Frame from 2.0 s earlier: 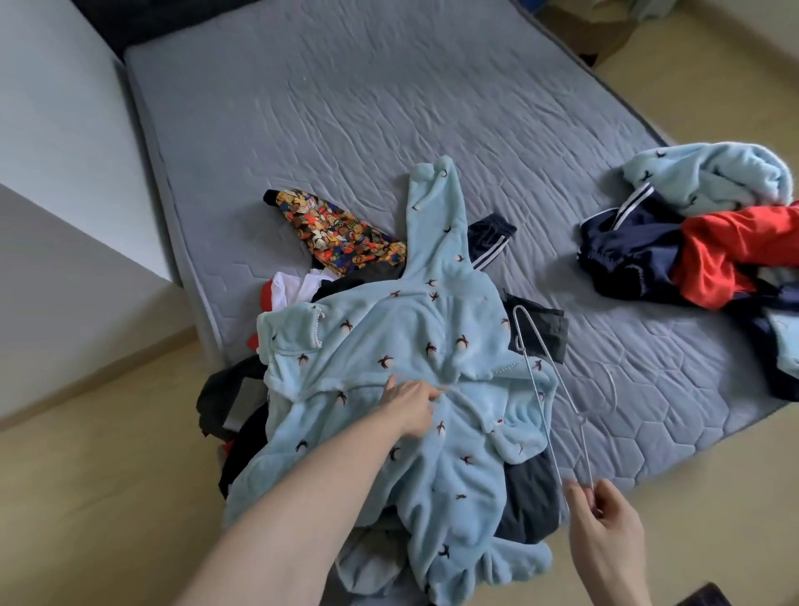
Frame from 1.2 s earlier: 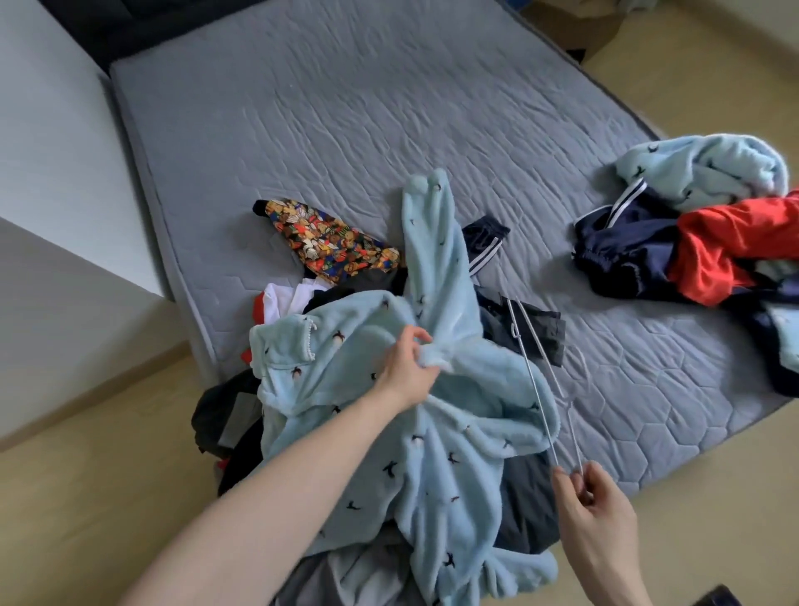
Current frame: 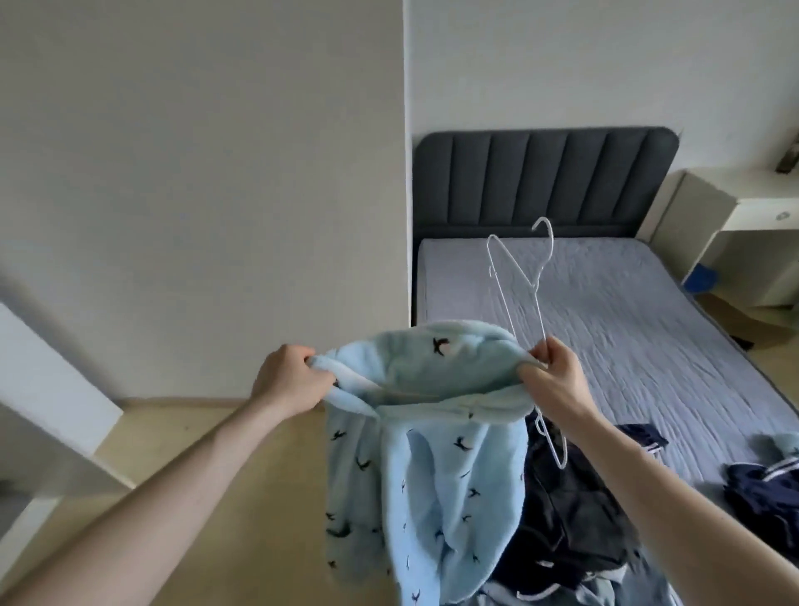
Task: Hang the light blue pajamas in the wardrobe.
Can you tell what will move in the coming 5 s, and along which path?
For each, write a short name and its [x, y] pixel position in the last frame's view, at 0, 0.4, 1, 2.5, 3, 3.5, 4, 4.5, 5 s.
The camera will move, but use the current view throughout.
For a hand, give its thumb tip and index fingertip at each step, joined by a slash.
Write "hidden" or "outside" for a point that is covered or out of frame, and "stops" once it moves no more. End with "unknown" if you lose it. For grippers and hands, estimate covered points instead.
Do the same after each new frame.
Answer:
light blue fleece pajama top: [427, 456] [358, 438] [217, 454] [211, 435] [187, 415] [186, 418] [218, 401] [245, 386] [282, 420]
white wire hanger: [527, 312] [437, 279] [350, 319] [292, 348] [270, 287] [253, 266] [146, 139] [167, 126] [212, 234]
left hand: [319, 381]/[308, 384] [273, 371]/[282, 364] [177, 317]/[173, 334] [187, 278]/[224, 277] [137, 216]/[84, 246] [89, 193]/[43, 228] outside outside [80, 292]/[30, 334]
right hand: [526, 374]/[541, 367] [463, 346]/[478, 332] [410, 299]/[409, 333] [339, 346]/[337, 386] [439, 356]/[417, 369] [307, 370]/[307, 375] [384, 254]/[372, 225] [417, 241]/[399, 218] [420, 223]/[401, 196]

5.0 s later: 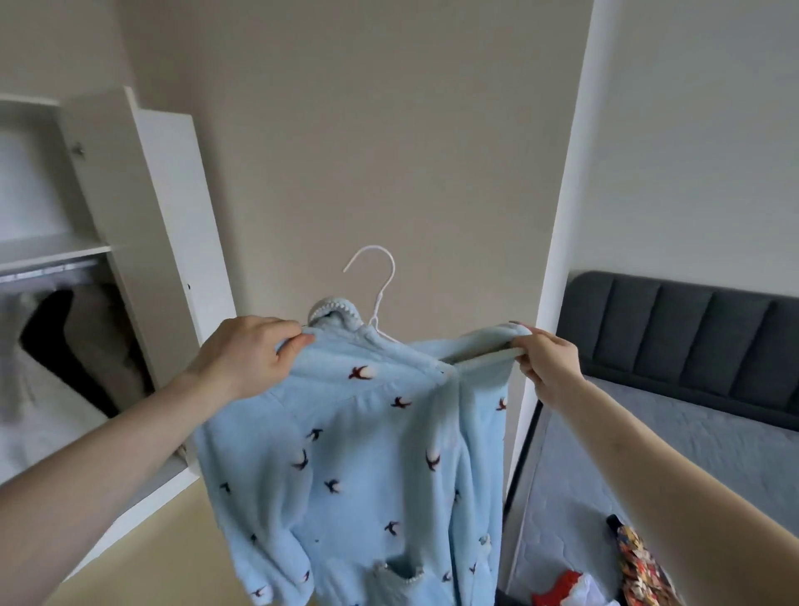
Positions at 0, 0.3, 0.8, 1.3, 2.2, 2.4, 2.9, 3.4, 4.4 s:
light blue fleece pajama top: [368, 462] [364, 478] [282, 465] [126, 450] [57, 389] [79, 375] [59, 351] outside outside
white wire hanger: [375, 322] [360, 332] [266, 312] [134, 321] outside [1, 286] [3, 275] outside hidden
left hand: [306, 334]/[278, 348] [306, 360]/[292, 372] [207, 344]/[181, 370] [55, 348]/[31, 375] [16, 343]/[8, 345] [13, 343]/[13, 346] outside outside outside
right hand: [518, 352]/[508, 328] [436, 296]/[417, 280] [345, 370]/[329, 363] [241, 351]/[240, 360] [87, 335]/[87, 347] [94, 327]/[97, 342] [76, 328]/[65, 335] [5, 338]/outside [11, 322]/[4, 322]

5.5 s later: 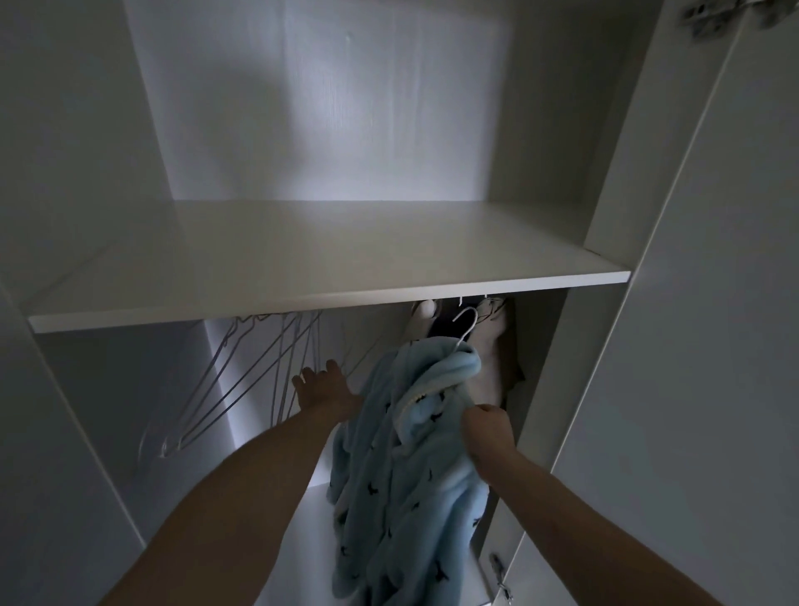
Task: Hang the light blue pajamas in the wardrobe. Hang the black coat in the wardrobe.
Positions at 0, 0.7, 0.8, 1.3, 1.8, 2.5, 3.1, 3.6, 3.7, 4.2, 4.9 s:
light blue fleece pajama top: [406, 481] [396, 466] [392, 466] [364, 445] [389, 437] [379, 439] [379, 439] [379, 439] [379, 439] [379, 439] hidden
white wire hanger: [467, 330] [396, 301] hidden hidden hidden hidden hidden [402, 323] [402, 323] hidden hidden
white wire hanger with notched shoulders: hidden hidden hidden hidden hidden [324, 394] [389, 461] outside outside hidden hidden
left hand: [365, 398]/[328, 364] [300, 369]/[294, 380] [291, 371]/[283, 381] [295, 368]/[285, 389] [299, 365]/[293, 387] [293, 441]/[288, 473] [303, 525]/[266, 561] outside outside unknown
right hand: [469, 417]/[463, 418] [419, 389]/[412, 388] [419, 380]/[412, 379] [417, 346]/[415, 351] [418, 364]/[420, 367] [418, 407]/[428, 377] [450, 576]/[452, 532] outside outside unknown

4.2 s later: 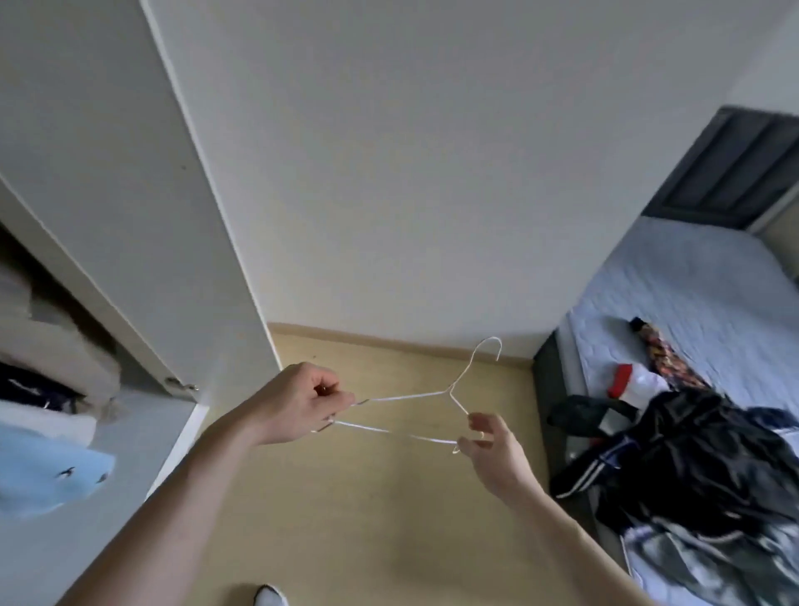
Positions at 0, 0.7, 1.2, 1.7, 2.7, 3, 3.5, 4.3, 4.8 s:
white wire hanger with notched shoulders: [418, 410] [761, 526] outside outside outside outside outside outside outside
black coat with colorful patterned sleeve: [705, 456] [705, 456] [705, 456] [705, 456] [757, 458] outside outside outside outside
left hand: [354, 396]/[320, 412] [690, 437]/[668, 459] [668, 414]/[667, 415] [772, 474]/[769, 476] outside outside outside outside outside
right hand: [462, 441]/[468, 421] [797, 553]/outside outside outside outside outside outside outside outside

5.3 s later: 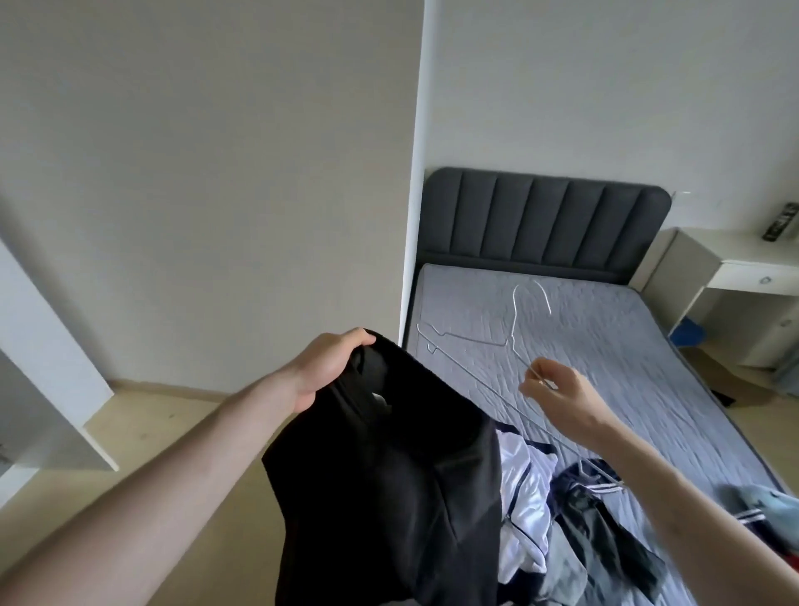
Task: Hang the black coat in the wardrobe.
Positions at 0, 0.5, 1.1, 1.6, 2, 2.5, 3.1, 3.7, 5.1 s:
white wire hanger with notched shoulders: [506, 369] [473, 355] [433, 364] [473, 330] [434, 354] [453, 294] [435, 241] [359, 252] [360, 249]
black coat with colorful patterned sleeve: [387, 487] [315, 467] [337, 444] [336, 440] [347, 437] [349, 398] [346, 383] [345, 408] [347, 401]
left hand: [374, 338]/[381, 361] [337, 311]/[326, 339] [366, 284]/[322, 303] [361, 255]/[319, 283] [417, 271]/[409, 301] [376, 263]/[365, 275] [340, 203]/[338, 220] [289, 265]/[280, 281] [289, 269]/[281, 286]
right hand: [524, 384]/[538, 394] [509, 339]/[506, 367] [462, 342]/[469, 375] [507, 314]/[504, 342] [455, 341]/[454, 378] [488, 321]/[483, 313] [433, 368]/[442, 373] [504, 304]/[509, 311] [447, 286]/[436, 281]

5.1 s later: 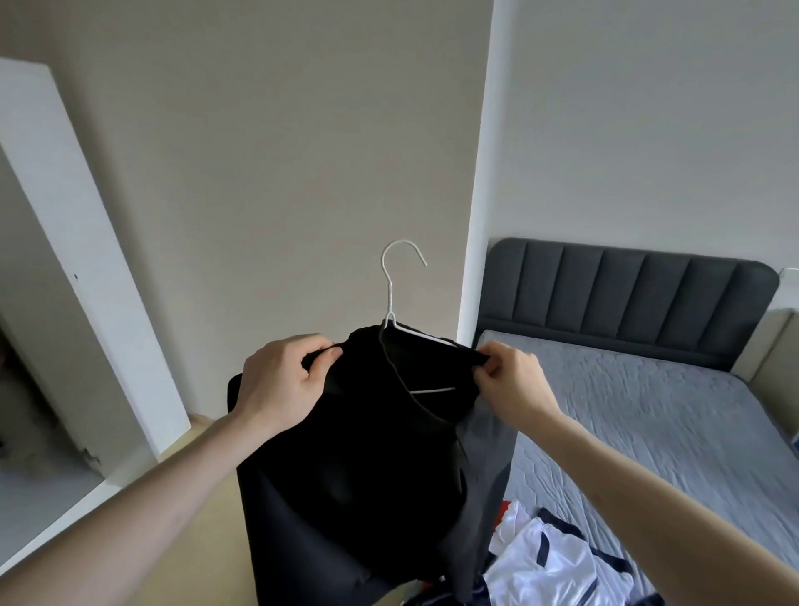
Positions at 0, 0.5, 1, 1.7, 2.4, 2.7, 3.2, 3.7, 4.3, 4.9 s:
white wire hanger with notched shoulders: [397, 331] [380, 327] [305, 331] [80, 366] outside outside outside outside outside outside
black coat with colorful patterned sleeve: [375, 475] [403, 470] [344, 474] [93, 501] outside outside outside outside outside outside
left hand: [334, 346]/[325, 360] [325, 356]/[318, 368] [264, 390]/[261, 421] [0, 459]/[46, 441] outside outside outside outside outside outside
right hand: [480, 368]/[470, 363] [435, 302]/[425, 318] [355, 401]/[348, 375] [113, 406]/[115, 387] outside outside outside outside outside outside

